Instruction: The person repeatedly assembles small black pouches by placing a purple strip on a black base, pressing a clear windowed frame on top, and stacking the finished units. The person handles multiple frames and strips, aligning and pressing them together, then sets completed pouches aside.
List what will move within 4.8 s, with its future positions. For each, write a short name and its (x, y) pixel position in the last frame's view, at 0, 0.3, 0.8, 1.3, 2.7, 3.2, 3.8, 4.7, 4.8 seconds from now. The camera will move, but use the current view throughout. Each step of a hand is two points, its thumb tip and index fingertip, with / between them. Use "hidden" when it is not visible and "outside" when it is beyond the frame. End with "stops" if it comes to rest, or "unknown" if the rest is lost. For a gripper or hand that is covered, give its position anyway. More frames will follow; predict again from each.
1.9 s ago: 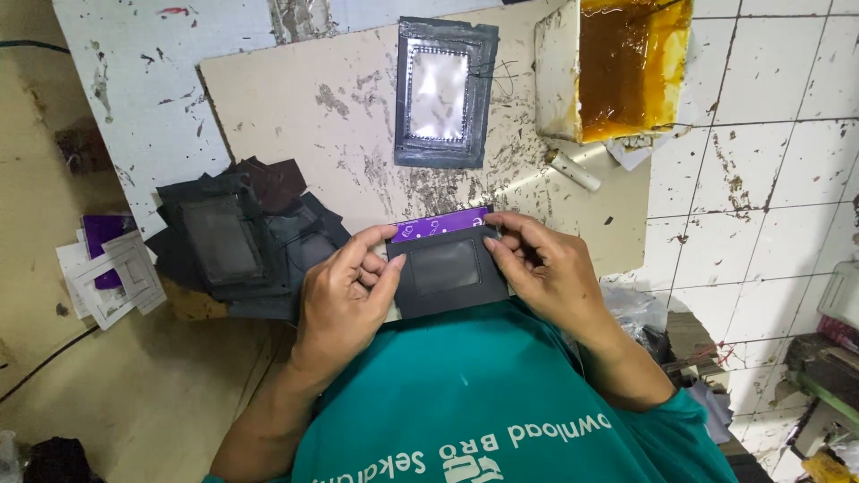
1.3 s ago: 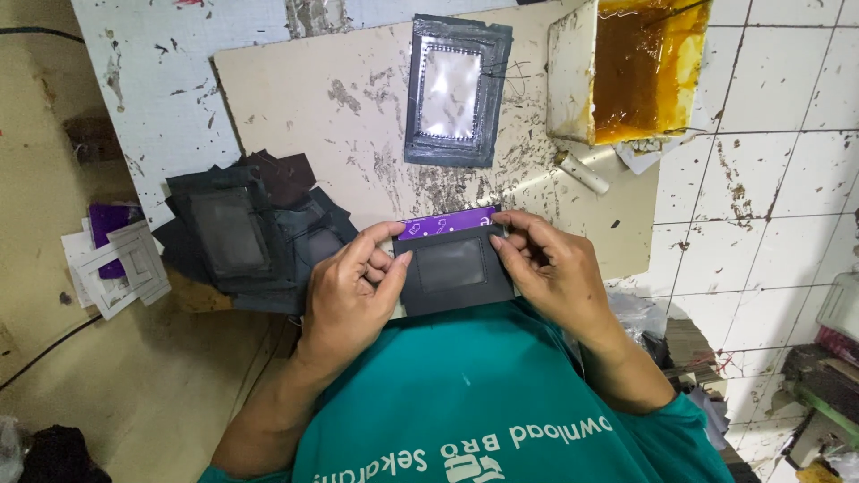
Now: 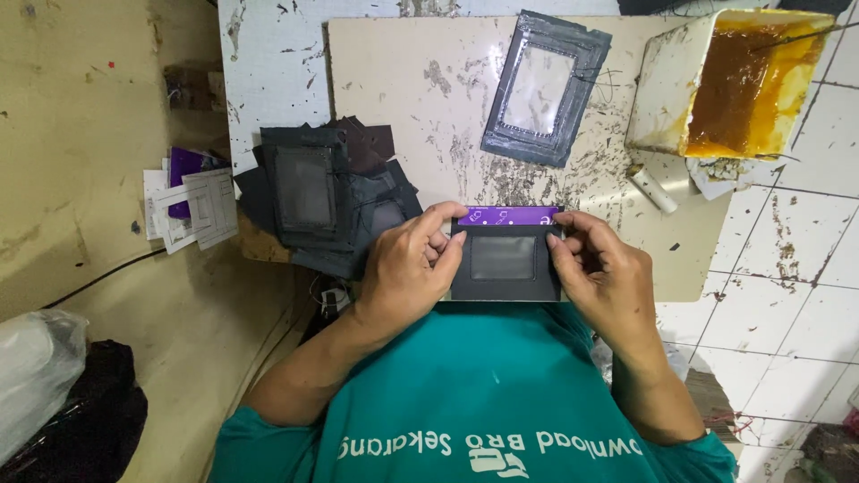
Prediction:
purple patterned strip: (507, 215) (511, 215) (509, 215) (479, 228) (601, 209) (613, 202) stops
black frame with clear window: (503, 263) (506, 262) (507, 261) (506, 274) (517, 265) (516, 262) (544, 285) (473, 289) (473, 289)
left hand: (458, 237)/(469, 212) (460, 239)/(469, 216) (445, 257)/(472, 233) (441, 279)/(416, 294) (498, 250)/(504, 221) (507, 226)/(504, 208) (516, 340)/(524, 334) (399, 236)/(399, 226) (390, 244)/(380, 252)
right hand: (557, 241)/(559, 222) (558, 242)/(559, 223) (570, 266)/(547, 232) (469, 190)/(494, 117) (627, 240)/(638, 242) (627, 235)/(634, 239) (627, 238)/(634, 240) (453, 184)/(487, 125) (386, 214)/(411, 143)

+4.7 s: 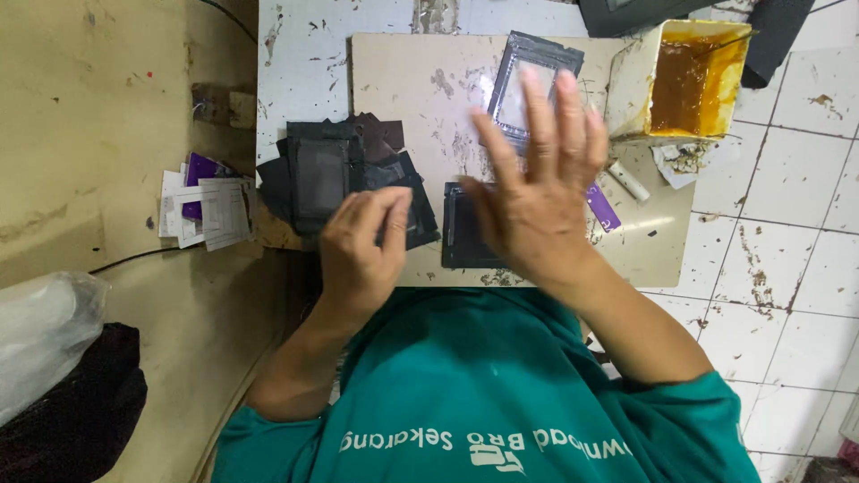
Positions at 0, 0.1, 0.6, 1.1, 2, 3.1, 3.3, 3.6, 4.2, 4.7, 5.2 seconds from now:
black frame with clear window: (472, 228) (472, 228) (472, 228) (524, 215) (502, 219) (535, 240) (569, 243) (772, 247) (745, 269) (723, 238) (812, 254)
left hand: (406, 204)/(406, 195) (399, 207)/(390, 217) (428, 216)/(436, 198) (491, 213)/(472, 147) (473, 234)/(459, 182) (510, 223)/(507, 188) (521, 224)/(520, 188) (555, 224)/(556, 221) (552, 228)/(548, 224) (554, 230)/(550, 227) (555, 236)/(550, 238)
right hand: (452, 169)/(483, 107) (393, 191)/(419, 118) (442, 224)/(449, 145) (528, 257)/(522, 130) (529, 232)/(543, 208) (572, 232)/(584, 194) (605, 241)/(617, 217) (800, 285)/(819, 283) (736, 289)/(749, 294) (690, 247)/(720, 240) (827, 259)/(826, 257)

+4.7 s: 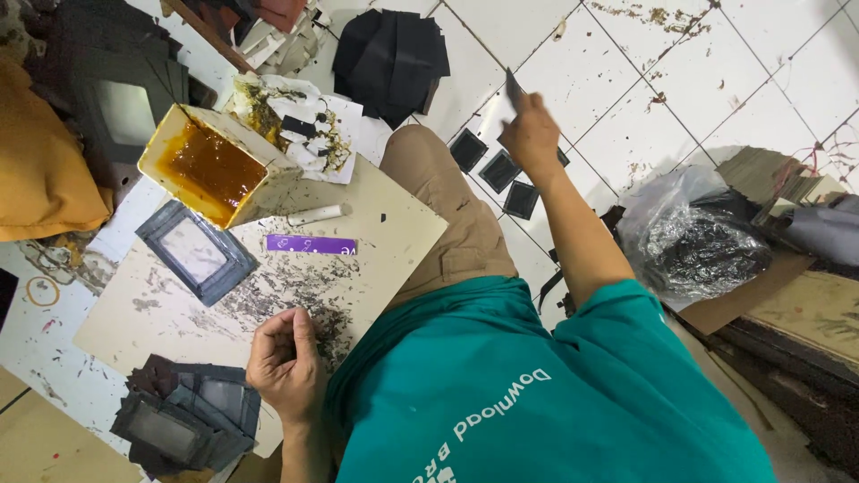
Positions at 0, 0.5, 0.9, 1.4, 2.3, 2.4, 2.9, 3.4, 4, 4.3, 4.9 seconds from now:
purple patterned strip: (311, 246) (311, 246) (301, 246) (285, 280) (268, 298) (270, 295) (294, 278) (319, 243) (303, 282) (267, 325) (256, 329)
black frame with clear window: (515, 94) (483, 114) hidden hidden hidden hidden hidden hidden hidden hidden hidden
black base piece: hidden hidden hidden outside outside outside outside (260, 356) (248, 355) (257, 350) (257, 350)
left hand: (300, 315)/(301, 314) (301, 323)/(302, 325) (272, 349)/(275, 361) (32, 327)/(41, 324) outside outside (63, 475)/(87, 453) (254, 342)/(239, 327) (226, 373)/(206, 364) (219, 379)/(206, 373) (214, 378)/(208, 370)
right hand: (505, 125)/(515, 98) (493, 107)/(494, 103) (310, 279)/(299, 249) (289, 303)/(280, 293) (261, 313)/(245, 296) (266, 311)/(249, 287) (300, 290)/(282, 276) (320, 249)/(307, 237) (300, 277)/(285, 265) (264, 315)/(245, 312) (263, 312)/(245, 309)

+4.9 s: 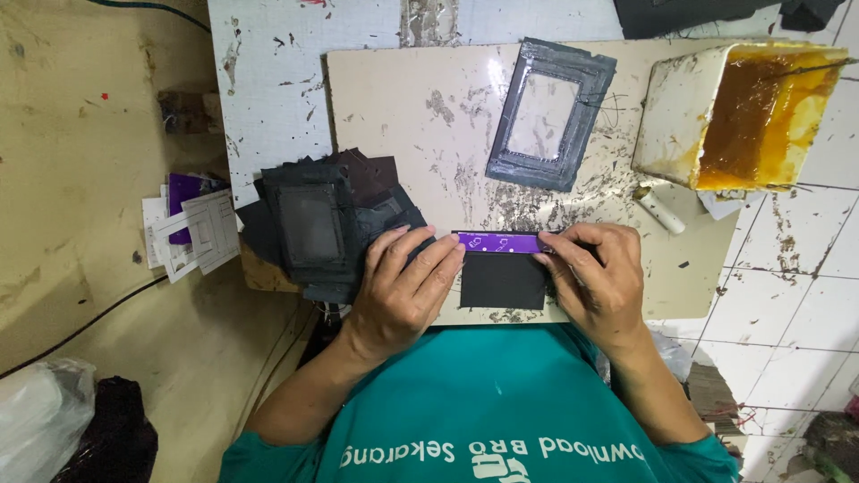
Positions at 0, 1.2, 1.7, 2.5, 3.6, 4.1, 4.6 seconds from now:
purple patterned strip: (502, 243) (512, 239) (512, 238) (512, 237) (506, 241) (476, 245) (514, 266)
black frame with clear window: (550, 115) (550, 115) (550, 115) (550, 115) (550, 115) (544, 111) (532, 314)
left hand: (457, 261)/(463, 252) (461, 260)/(470, 248) (461, 259)/(469, 247) (459, 260)/(471, 246) (522, 280)/(516, 252) (521, 293)/(509, 265) (476, 331)/(463, 286)
right hand: (543, 248)/(544, 235) (559, 254)/(567, 244) (560, 247)/(563, 240) (562, 245)/(560, 244) (558, 258)/(557, 250) (512, 203)/(515, 193) (604, 363)/(599, 350)

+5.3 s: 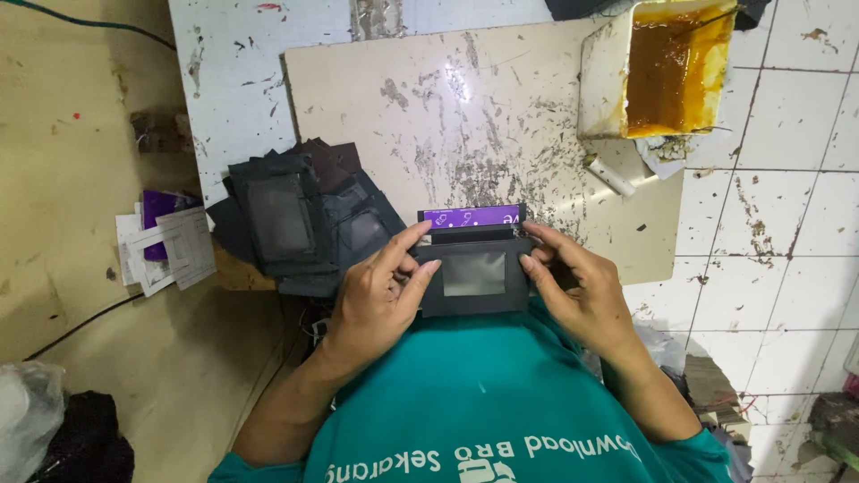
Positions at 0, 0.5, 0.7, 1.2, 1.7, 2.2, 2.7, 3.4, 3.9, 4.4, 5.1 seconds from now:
purple patterned strip: (471, 216) (471, 210) (466, 212) (460, 209) (476, 205) (477, 205) (465, 210) (471, 212) (469, 221) (467, 236) (392, 275)
black frame with clear window: (472, 276) (470, 271) (471, 267) (468, 263) (470, 262) (472, 262) (471, 264) (471, 262) (470, 262) (469, 267) (407, 269)
left hand: (431, 268)/(427, 227) (432, 262)/(429, 217) (430, 259)/(431, 216) (425, 251)/(428, 213) (427, 248)/(430, 213) (428, 248)/(429, 214) (428, 247)/(430, 214) (422, 236)/(431, 215) (417, 251)/(438, 238) (439, 258)/(436, 238) (384, 292)/(378, 273)
right hand: (527, 260)/(524, 227) (518, 248)/(513, 217) (520, 250)/(514, 220) (518, 245)/(516, 221) (523, 241)/(519, 218) (522, 240)/(519, 218) (520, 243)/(521, 224) (519, 229)/(517, 218) (532, 252)/(508, 238) (509, 240)/(515, 240) (413, 285)/(411, 202)

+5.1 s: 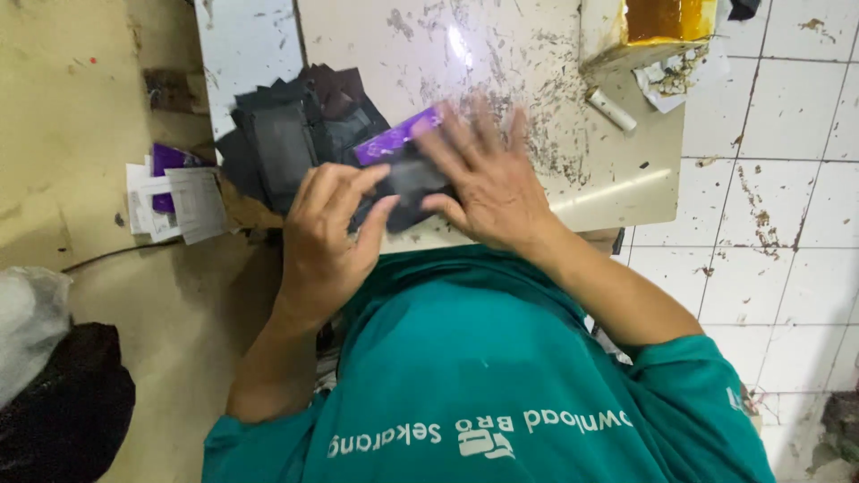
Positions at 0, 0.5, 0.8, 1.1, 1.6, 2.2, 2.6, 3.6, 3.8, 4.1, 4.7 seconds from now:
purple patterned strip: (399, 136) (399, 136) (389, 136) (395, 134) (414, 147) (513, 44) stops
black frame with clear window: (413, 182) (414, 174) (414, 174) (404, 174) (420, 176) (428, 168) (494, 160) (460, 190) (453, 200) stops
left hand: (391, 196)/(386, 169) (261, 186)/(275, 203) (434, 223)/(449, 195) (461, 215)/(457, 177) (466, 217)/(462, 176) (428, 156)/(408, 102) (472, 183)/(472, 188) (507, 239)/(497, 194) (478, 238)/(455, 191) (456, 260)/(433, 225) (430, 213)/(411, 226)
right hand: (419, 209)/(418, 128) (328, 204)/(322, 113) (436, 135)/(428, 87) (428, 137)/(423, 95) (453, 128)/(459, 126) (546, 124)/(547, 108) (545, 129)/(555, 109) (477, 158)/(500, 65) (479, 157)/(501, 71) (435, 216)/(427, 103) (389, 169)/(373, 94)

